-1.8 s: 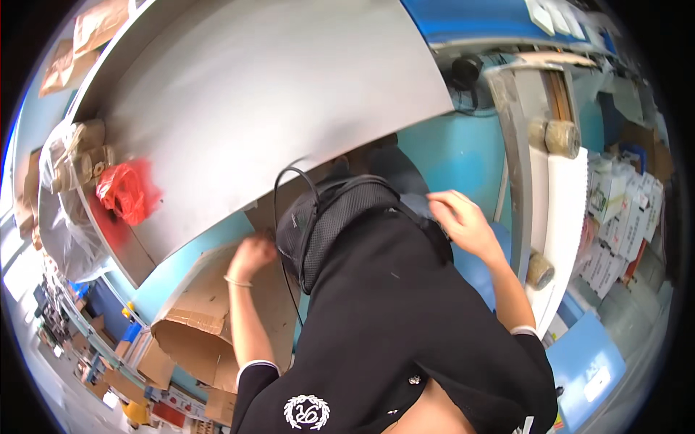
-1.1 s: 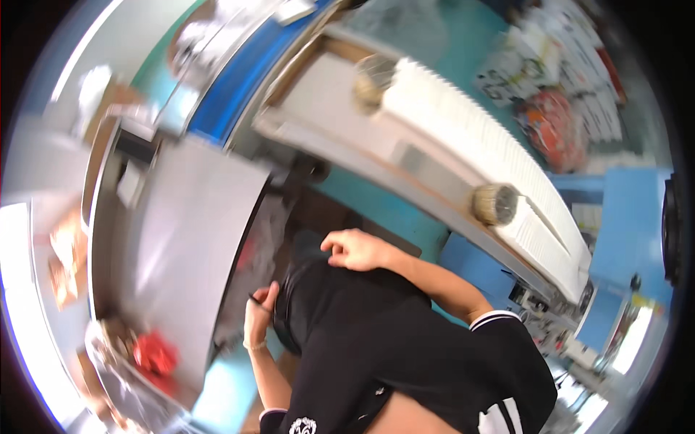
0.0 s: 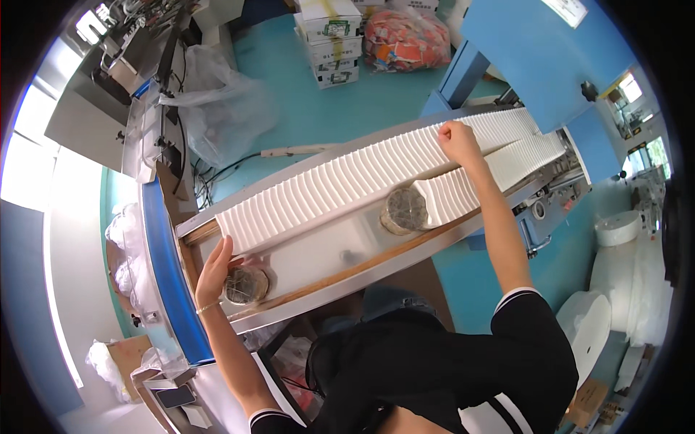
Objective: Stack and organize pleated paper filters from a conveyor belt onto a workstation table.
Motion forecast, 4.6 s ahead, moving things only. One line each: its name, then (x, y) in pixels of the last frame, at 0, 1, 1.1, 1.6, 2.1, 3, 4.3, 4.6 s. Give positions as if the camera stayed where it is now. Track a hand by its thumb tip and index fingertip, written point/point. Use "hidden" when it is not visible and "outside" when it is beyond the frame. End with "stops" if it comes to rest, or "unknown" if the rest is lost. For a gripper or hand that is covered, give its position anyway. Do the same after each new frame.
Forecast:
long row of white folded paper filters: (331, 187) (262, 209) (216, 260) (270, 432) (268, 431) (261, 427) (259, 425) (272, 413)
left hand: (227, 237)/(237, 235) (203, 264)/(179, 255) (192, 329)/(168, 323) outside outside unknown
right hand: (441, 133)/(442, 134) (354, 163)/(356, 140) (308, 185)/(305, 153) (241, 395)/(226, 368) (214, 372)/(222, 367) (213, 374)/(221, 367) (223, 377)/(230, 373) (217, 366)/(223, 362)

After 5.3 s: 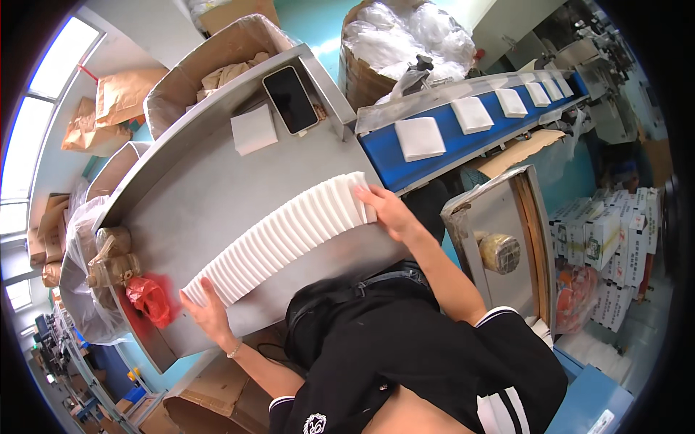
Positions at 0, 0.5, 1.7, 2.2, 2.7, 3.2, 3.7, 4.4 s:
long row of white folded paper filters: (278, 235) (283, 231) (292, 226) (267, 243) (284, 219) (293, 202) (289, 219) (282, 221)
left hand: (203, 279)/(180, 291) (210, 275)/(185, 283) (217, 272)/(193, 274) (226, 275)/(195, 280) (235, 259)/(201, 265) unknown
right hand: (357, 191)/(350, 193) (360, 190)/(354, 191) (362, 196)/(354, 198) (343, 189)/(338, 188) (377, 163)/(365, 167) (379, 172)/(370, 172) (365, 182)/(354, 186) (352, 186)/(344, 189)

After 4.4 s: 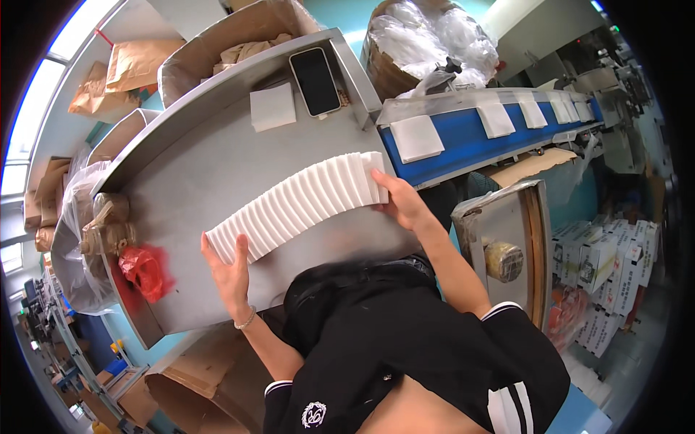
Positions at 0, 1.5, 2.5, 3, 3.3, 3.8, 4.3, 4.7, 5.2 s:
long row of white folded paper filters: (295, 203) (306, 195) (302, 196) (298, 196) (307, 193) (307, 192) (306, 194) (317, 191) (315, 195)
small square stack of white filters: hidden hidden (393, 162) (459, 127) hidden hidden hidden hidden hidden
left hand: (241, 235)/(205, 234) (254, 231)/(215, 221) (256, 226)/(222, 214) (261, 225)/(225, 212) (274, 222)/(237, 205) (269, 221)/(232, 206) (275, 221)/(238, 206) (278, 219)/(240, 203) (283, 217)/(243, 202)
right hand: (375, 175)/(364, 177) (404, 156)/(391, 161) (390, 173)/(380, 175) (381, 183)/(375, 178) (364, 168)/(362, 169) (370, 179)/(362, 182) (359, 173)/(359, 168) (381, 164)/(377, 164) (391, 166)/(383, 167)

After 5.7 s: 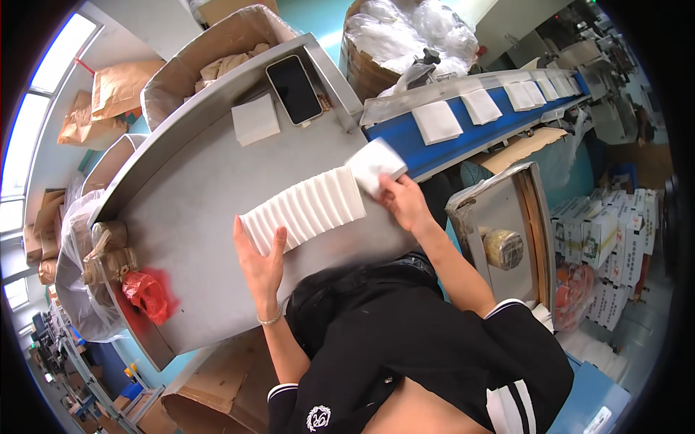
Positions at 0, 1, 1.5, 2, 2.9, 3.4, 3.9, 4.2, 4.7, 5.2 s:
long row of white folded paper filters: (304, 208) (306, 210) (305, 208) (318, 200) (315, 197) (327, 197) (335, 191) (325, 194) (326, 186) (317, 192)
small square stack of white filters: hidden hidden hidden hidden hidden hidden hidden hidden (372, 177) (382, 146)
left hand: (281, 228)/(236, 219) (296, 227)/(245, 216) (315, 221)/(253, 200) (346, 217)/(296, 182) (339, 209)/(294, 181) (328, 203)/(277, 183) (343, 206)/(300, 185) (338, 205)/(285, 187) (345, 204)/(286, 182) (338, 204)/(290, 177)
right hand: (381, 173)/(371, 175) (361, 189)/(353, 192) (348, 192)/(340, 196) (342, 189)/(336, 187) (356, 194)/(350, 199) (364, 181)/(352, 185) (362, 177)/(358, 173) (362, 189)/(356, 185) (365, 187)/(362, 182) (389, 160)/(380, 163)

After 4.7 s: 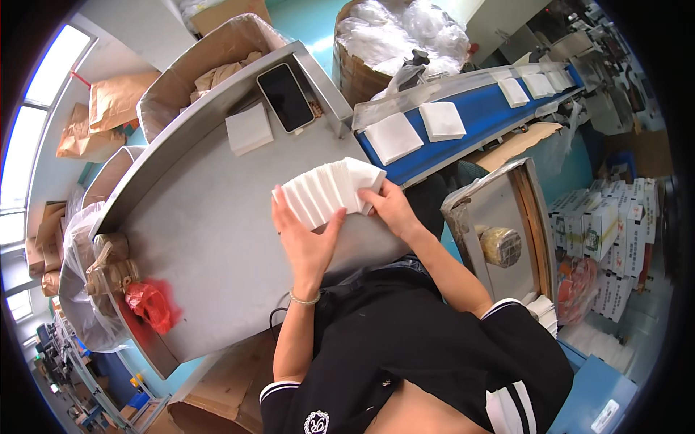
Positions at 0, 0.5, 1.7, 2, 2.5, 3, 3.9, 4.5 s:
long row of white folded paper filters: (319, 192) (309, 198) (326, 199) (330, 202) (303, 202) (306, 181) (322, 195) (334, 198)
small square stack of white filters: (365, 180) (374, 149) hidden hidden hidden hidden hidden hidden
small square stack of white filters: hidden hidden (380, 161) (426, 129) hidden hidden hidden hidden
left hand: (338, 209)/(279, 190) (331, 209)/(283, 185) (344, 210)/(296, 188) (348, 212)/(307, 188) (316, 210)/(282, 195) (317, 192)/(287, 176) (342, 203)/(312, 183) (351, 204)/(330, 185)
right hand: (358, 191)/(356, 186) (381, 163)/(372, 166) (380, 176)/(369, 177) (351, 193)/(342, 195) (361, 181)/(363, 180) (375, 162)/(380, 140) (351, 194)/(347, 194) (362, 189)/(355, 188)

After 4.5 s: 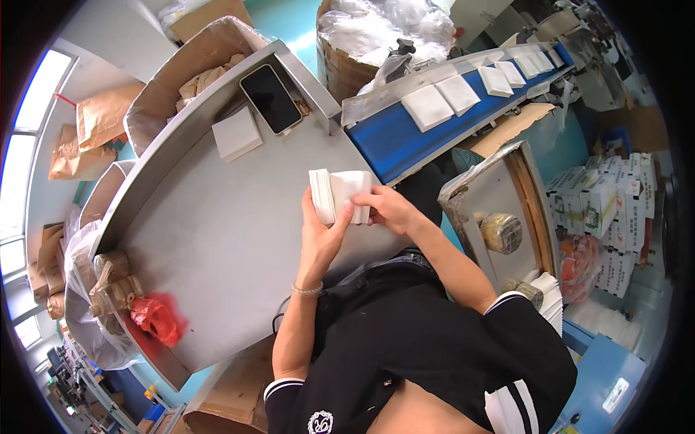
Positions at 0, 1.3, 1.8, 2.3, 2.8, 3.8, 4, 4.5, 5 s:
long row of white folded paper filters: hidden (531, 345) (531, 345) (531, 345) (531, 345) (528, 347) (527, 349) (527, 322) (535, 323)
tape-wrapped cylindrical weight: (501, 232) (501, 232) (501, 232) (501, 232) (521, 243) (547, 287) stops
tape-wrapped cylindrical weight: (527, 294) (527, 294) (527, 294) (519, 306) (542, 261) stops
left hand: (346, 202)/(324, 184) outside (569, 389)/(570, 383) (506, 303)/(517, 286) (524, 250)/(524, 217) (527, 283)/(522, 271) (523, 300)/(522, 281) (514, 253)/(506, 236) (507, 263)/(504, 228)
right hand: (357, 186)/(349, 184) (364, 221)/(358, 225) (475, 254)/(473, 245) (530, 262)/(531, 261) (541, 293)/(542, 288) (528, 381)/(528, 384) (528, 381)/(528, 382) (525, 357)/(520, 356) (532, 358)/(538, 350)

